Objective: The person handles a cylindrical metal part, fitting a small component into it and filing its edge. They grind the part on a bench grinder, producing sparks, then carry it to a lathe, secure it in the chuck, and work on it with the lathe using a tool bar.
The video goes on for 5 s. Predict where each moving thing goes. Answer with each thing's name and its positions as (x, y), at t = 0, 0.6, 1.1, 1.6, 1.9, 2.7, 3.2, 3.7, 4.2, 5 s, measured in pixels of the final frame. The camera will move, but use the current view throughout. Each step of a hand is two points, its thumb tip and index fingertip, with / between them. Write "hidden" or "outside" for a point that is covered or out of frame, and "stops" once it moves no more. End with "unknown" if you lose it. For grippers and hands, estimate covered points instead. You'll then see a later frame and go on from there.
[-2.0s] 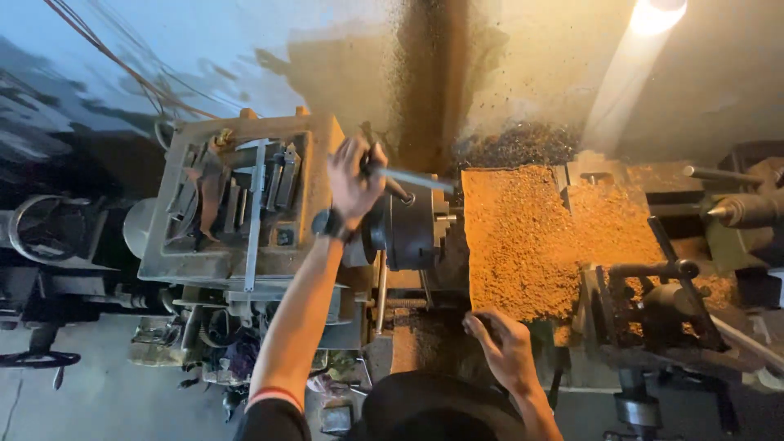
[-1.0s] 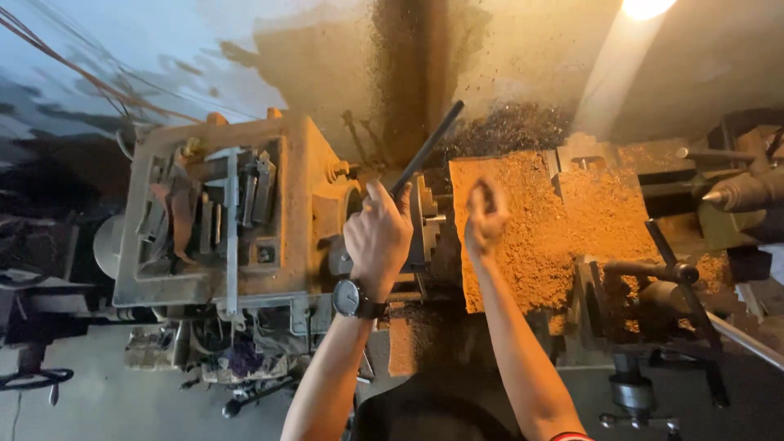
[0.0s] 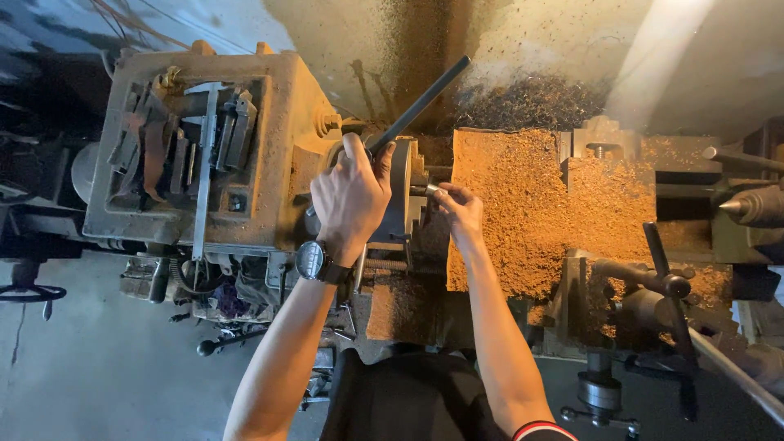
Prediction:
T-handle chuck key: (402, 123) (404, 127) (366, 219) (396, 268) stops
dark sandpaper strip: (154, 153) (154, 153) (154, 153) (154, 153) (154, 153) (154, 153) (172, 126) (457, 230) (469, 272) (450, 189)
left hand: (390, 146)/(358, 156) (398, 150)/(364, 157) (390, 182)/(387, 161) (393, 299)/(402, 291) (400, 279)/(398, 276) (349, 291)/(350, 281) (312, 317)/(315, 306) (316, 283)/(309, 289) (461, 303)/(451, 276) (448, 218)/(452, 214)
right hand: (440, 195)/(441, 184) (442, 182)/(438, 179) (355, 238)/(347, 247) (429, 306)/(419, 281) (420, 357)/(422, 319) (296, 201)/(288, 192) (199, 173)/(200, 168) (508, 206)/(505, 210) (484, 252)/(490, 238) (454, 187)/(456, 176)

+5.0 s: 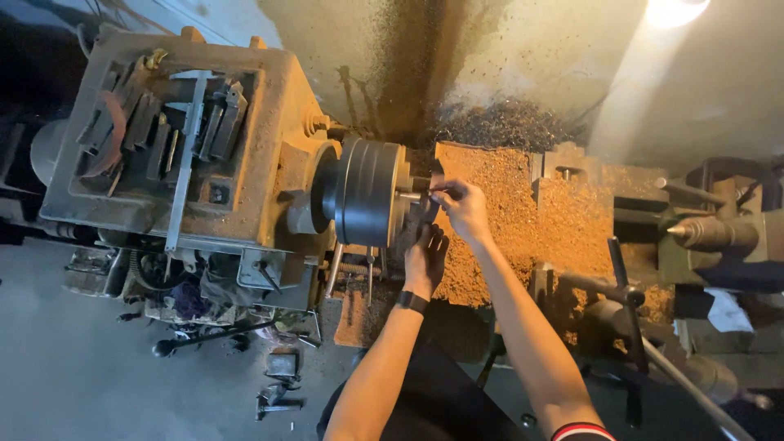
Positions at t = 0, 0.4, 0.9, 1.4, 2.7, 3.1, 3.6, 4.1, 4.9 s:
dark sandpaper strip: (430, 200) (421, 207) (416, 213) (414, 217) (416, 221) (416, 221) (416, 220) (441, 286) (320, 316)
left hand: (426, 227)/(429, 224) (422, 223)/(425, 219) (423, 224)/(426, 220) (423, 226)/(422, 219) (429, 232)/(423, 225) (429, 231)/(424, 226) (429, 235)/(427, 227) (406, 304)/(407, 296) (342, 314)/(349, 305)
right hand: (433, 198)/(436, 188) (422, 218)/(420, 190) (422, 217)/(422, 195) (424, 216)/(416, 197) (424, 218)/(421, 204) (426, 219)/(422, 206) (425, 219)/(423, 207) (452, 293)/(456, 277) (354, 341)/(346, 304)

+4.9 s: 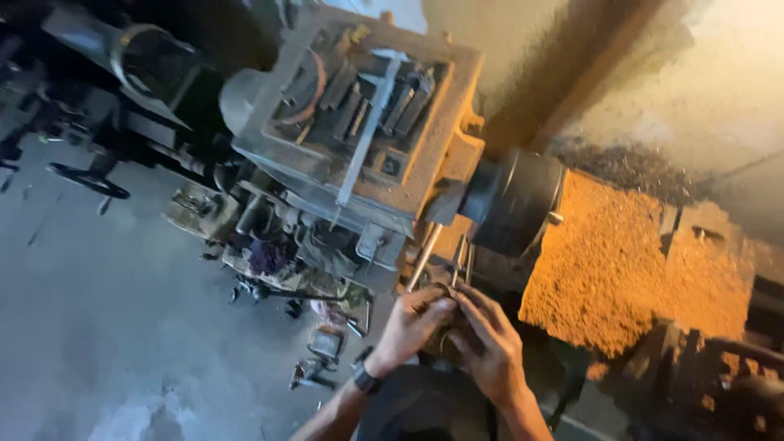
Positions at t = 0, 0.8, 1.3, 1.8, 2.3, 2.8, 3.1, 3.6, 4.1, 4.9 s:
T-handle chuck key: (461, 261) (461, 261) (461, 261) (454, 277) (415, 316) (456, 305) (471, 296) (517, 206) (510, 274) (412, 273)
small cylindrical metal part: (555, 218) (555, 218) (555, 218) (555, 218) (555, 218) (555, 218) (555, 218) (555, 218) (555, 218) (542, 308)
dark sandpaper strip: (446, 295) (430, 173) hidden hidden hidden hidden hidden hidden hidden hidden
left hand: (439, 303)/(447, 296) (428, 171)/(425, 154) (465, 305)/(466, 307) (458, 296)/(443, 302) (409, 328)/(407, 318) (439, 292)/(456, 286) (462, 279)/(468, 273) (497, 203)/(503, 167) (465, 289)/(469, 266) (439, 281)/(436, 274)
right hand: (454, 331)/(462, 292) (490, 319)/(495, 296) (524, 333)/(523, 324) (511, 361)/(515, 354) (534, 329)/(537, 317) (568, 342)/(567, 329) (579, 376)/(578, 364) (659, 308)/(667, 285) (553, 228)/(562, 212) (532, 335)/(532, 329)

